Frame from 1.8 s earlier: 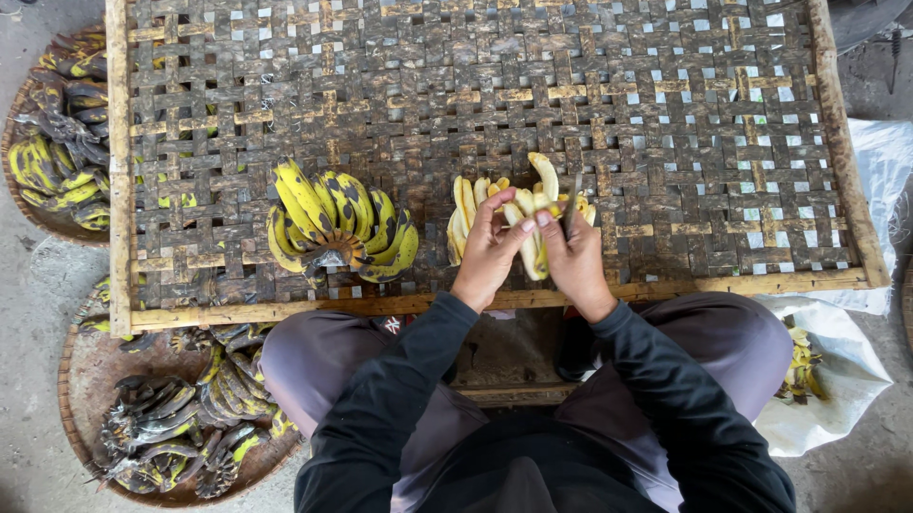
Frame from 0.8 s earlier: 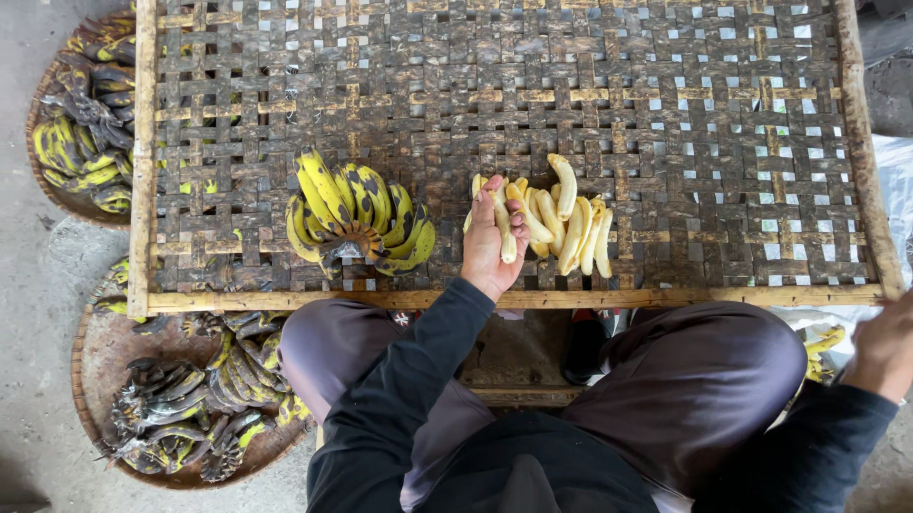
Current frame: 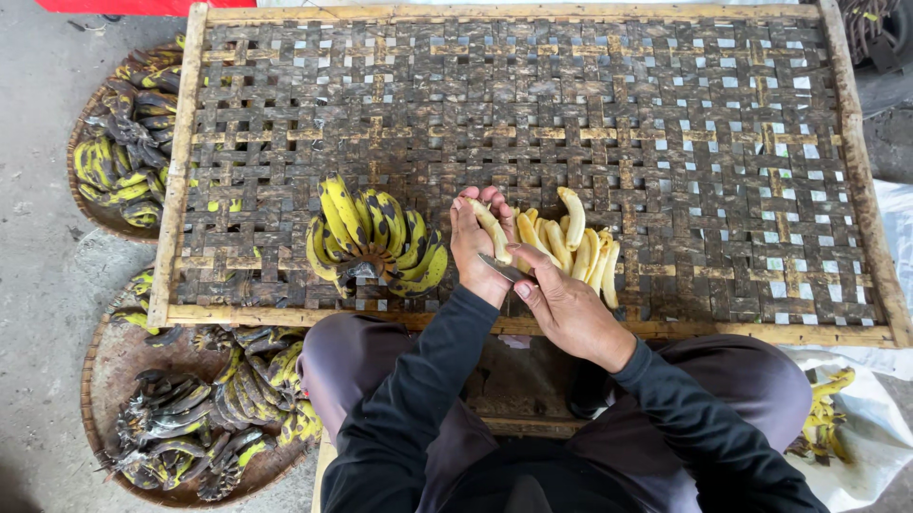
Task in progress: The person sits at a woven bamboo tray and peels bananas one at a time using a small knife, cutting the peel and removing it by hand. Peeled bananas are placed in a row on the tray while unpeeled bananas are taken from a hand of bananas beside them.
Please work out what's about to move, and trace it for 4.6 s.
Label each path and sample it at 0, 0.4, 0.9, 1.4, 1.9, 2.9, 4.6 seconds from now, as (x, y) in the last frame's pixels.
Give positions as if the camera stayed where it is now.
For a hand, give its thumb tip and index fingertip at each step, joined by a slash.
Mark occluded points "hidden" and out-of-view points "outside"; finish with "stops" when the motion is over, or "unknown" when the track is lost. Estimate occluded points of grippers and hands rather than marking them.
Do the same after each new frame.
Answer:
small knife: (509, 272) (510, 271) (514, 260) (532, 249) (535, 240) (743, 196) (846, 276)
small banana: (492, 229) (502, 237) (512, 246) (529, 259) (535, 265) hidden (535, 201)
left hand: (457, 198)/(472, 194) (470, 203)/(485, 203) (486, 208)/(502, 212) (511, 215)/(526, 227) (529, 222)/(542, 226) (533, 194)/(530, 169) (347, 204)/(309, 192)
right hand: (519, 288)/(514, 247) (523, 287)/(523, 247) (531, 280)/(531, 244) (542, 268)/(546, 236) (551, 260)/(558, 232) (746, 217)/(751, 181) outside

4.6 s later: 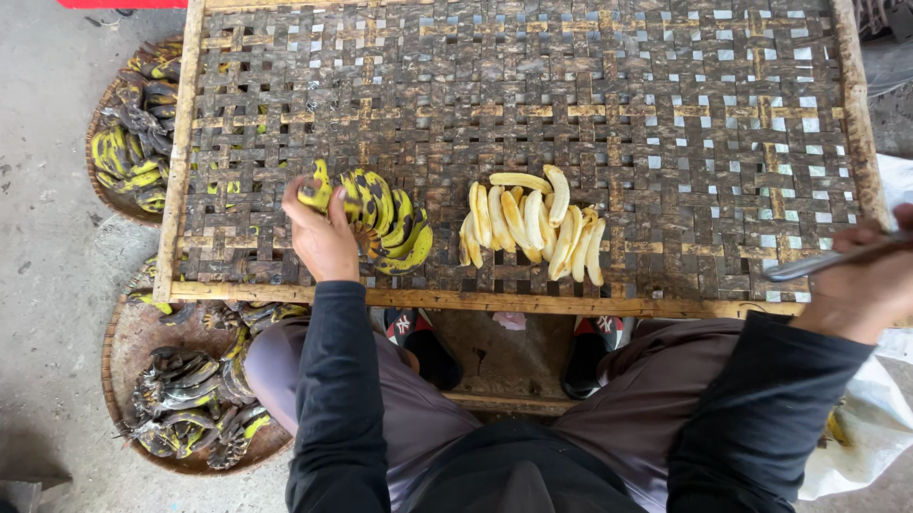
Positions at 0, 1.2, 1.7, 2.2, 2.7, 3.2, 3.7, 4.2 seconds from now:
small knife: (849, 255) (532, 223) (593, 225) (876, 357) outside (532, 197) (548, 222) (578, 200)
small banana: (312, 195) (527, 230) (480, 203) (461, 203) (504, 217) (506, 200) (520, 217) (526, 232)
strip of banana peel: hidden hidden (549, 202) (909, 257) hidden hidden hidden hidden
left hand: (340, 186)/(302, 175) (520, 248)/(527, 221) (495, 210)/(471, 183) (438, 184)/(451, 169) (484, 197)/(500, 186) (495, 198)/(509, 186) (507, 210)/(523, 203) (510, 205)/(515, 193)
right hand: outside (539, 241)/(545, 221) (608, 205)/(591, 221) outside outside (510, 199)/(522, 186) (526, 207)/(537, 204) (544, 196)/(539, 199)

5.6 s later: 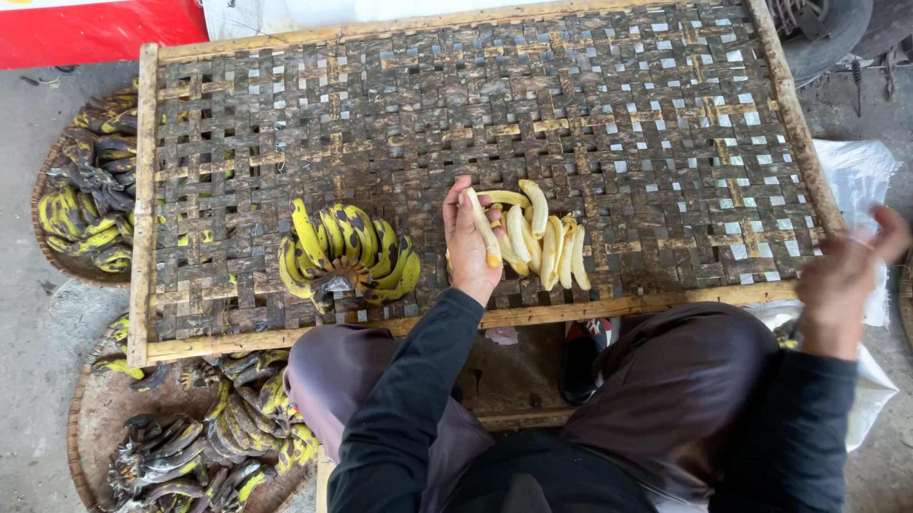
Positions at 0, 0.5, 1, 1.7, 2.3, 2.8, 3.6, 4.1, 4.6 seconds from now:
small knife: hidden (504, 271) (504, 277) (524, 256) (521, 237) hidden hidden hidden hidden
small banana: (484, 228) (468, 224) (480, 232) (509, 251) (510, 254) (499, 235) (475, 217) stops
small banana: (307, 232) (307, 232) (307, 232) (307, 232) (307, 232) (307, 232) (305, 222) (317, 226) (357, 183)
left hand: (461, 194)/(464, 180) (436, 201)/(444, 188) (446, 204)/(457, 194) (484, 214)/(501, 209) (490, 216)/(501, 213) (490, 185)/(496, 183) (326, 230)/(289, 230) (332, 221)/(298, 207) (387, 187)/(347, 157)
right hand: (865, 221)/(876, 204) (513, 288)/(499, 250) (512, 286)/(506, 249) (524, 267)/(520, 229) (521, 245)/(514, 217) (637, 193)/(614, 155) (823, 367)/(852, 359) (834, 359)/(857, 363) (842, 221)/(866, 199)

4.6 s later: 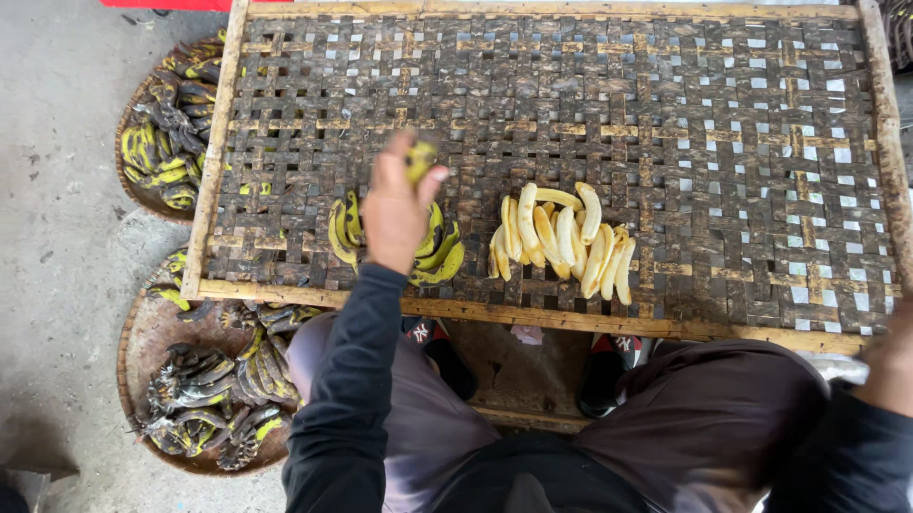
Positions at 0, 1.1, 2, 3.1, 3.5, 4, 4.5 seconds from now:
small knife: hidden (569, 236) (570, 235) (706, 217) (665, 226) (777, 317) (879, 400)
small banana: (418, 161) (548, 221) (542, 216) (648, 232) (597, 246) (527, 219) (515, 217)
banana peel: hidden hidden hidden hidden (623, 240) (738, 325) (851, 408)
left hand: (443, 170)/(410, 134) (538, 229)/(543, 197) (523, 213)/(543, 206) (572, 229)/(579, 200) (596, 254)/(592, 199) (508, 178)/(532, 169) (485, 181)/(500, 174)
right hand: outside (571, 207)/(560, 216) (549, 236)/(572, 217) (672, 213)/(662, 219) (637, 224)/(630, 225) unknown

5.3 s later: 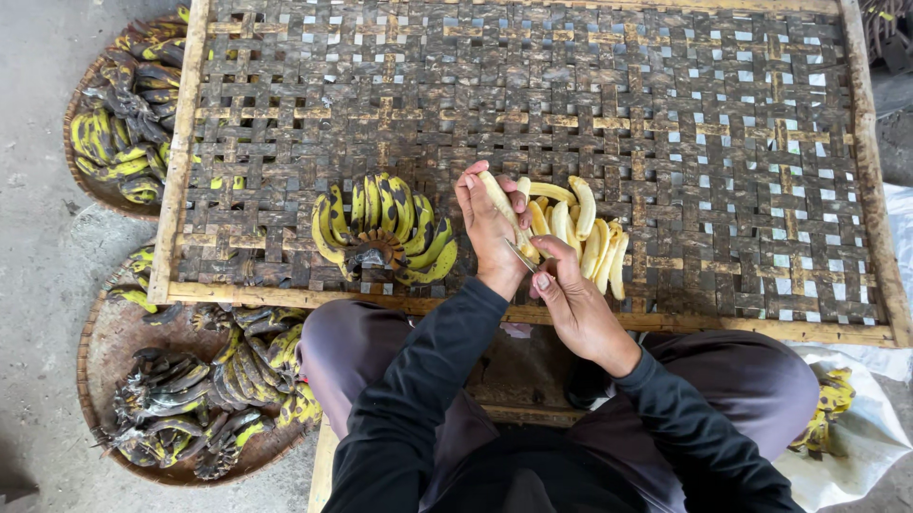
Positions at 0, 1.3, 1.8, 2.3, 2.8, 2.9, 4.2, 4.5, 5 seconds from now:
small knife: (526, 261) (551, 233) (549, 230) (690, 254) (837, 260) (830, 244) (546, 250) (549, 255) (566, 255)
small banana: (502, 207) (540, 241) (540, 251) (479, 213) stops
small banana: hidden hidden (431, 268) (435, 265) (439, 263) (437, 261) (512, 260) (525, 256) (543, 248)
left hand: (468, 180)/(482, 169) (524, 196)/(542, 198) (523, 212)/(545, 209) (473, 152)/(456, 128) (432, 299)/(438, 243) (424, 289)/(435, 240) (516, 242)/(529, 233) (525, 248)/(536, 237) (537, 257)/(539, 223)
right hand: (536, 277)/(533, 241) (552, 245)/(556, 214) (553, 243)/(549, 217) (693, 199)/(719, 172) (895, 206)/(875, 217) (888, 192)/(862, 209) (555, 268)/(547, 224) (554, 272)/(557, 228) (568, 246)/(556, 237)

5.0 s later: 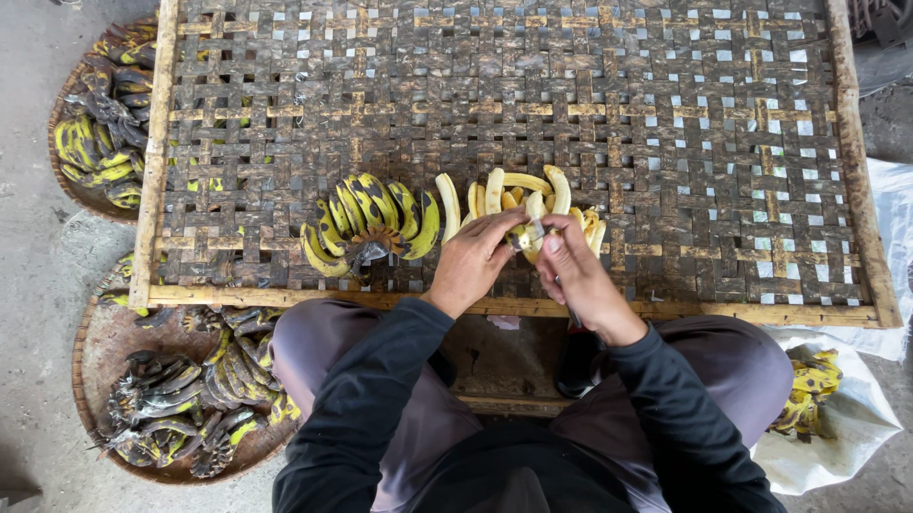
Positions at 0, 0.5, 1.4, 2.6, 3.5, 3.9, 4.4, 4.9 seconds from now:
small knife: (545, 245) (617, 217) (584, 229) (595, 214) (534, 241) (505, 254) (502, 258) (511, 242)
small banana: (519, 239) (434, 178) (539, 237) (525, 224) (492, 203) (473, 202) (481, 210) (503, 228)
banana peel: hidden hidden hidden (562, 221) (814, 376) stops
left hand: (519, 248)/(519, 213) (406, 178)/(422, 153) (519, 228)/(515, 205) (525, 217)/(523, 197) (466, 169)/(482, 159) (445, 181)/(453, 164) (452, 185)/(463, 174) (484, 193)/(499, 191)
right hand: (547, 237)/(536, 227) (631, 202)/(619, 201) (556, 227)/(564, 220) (560, 217)/(579, 209) unknown

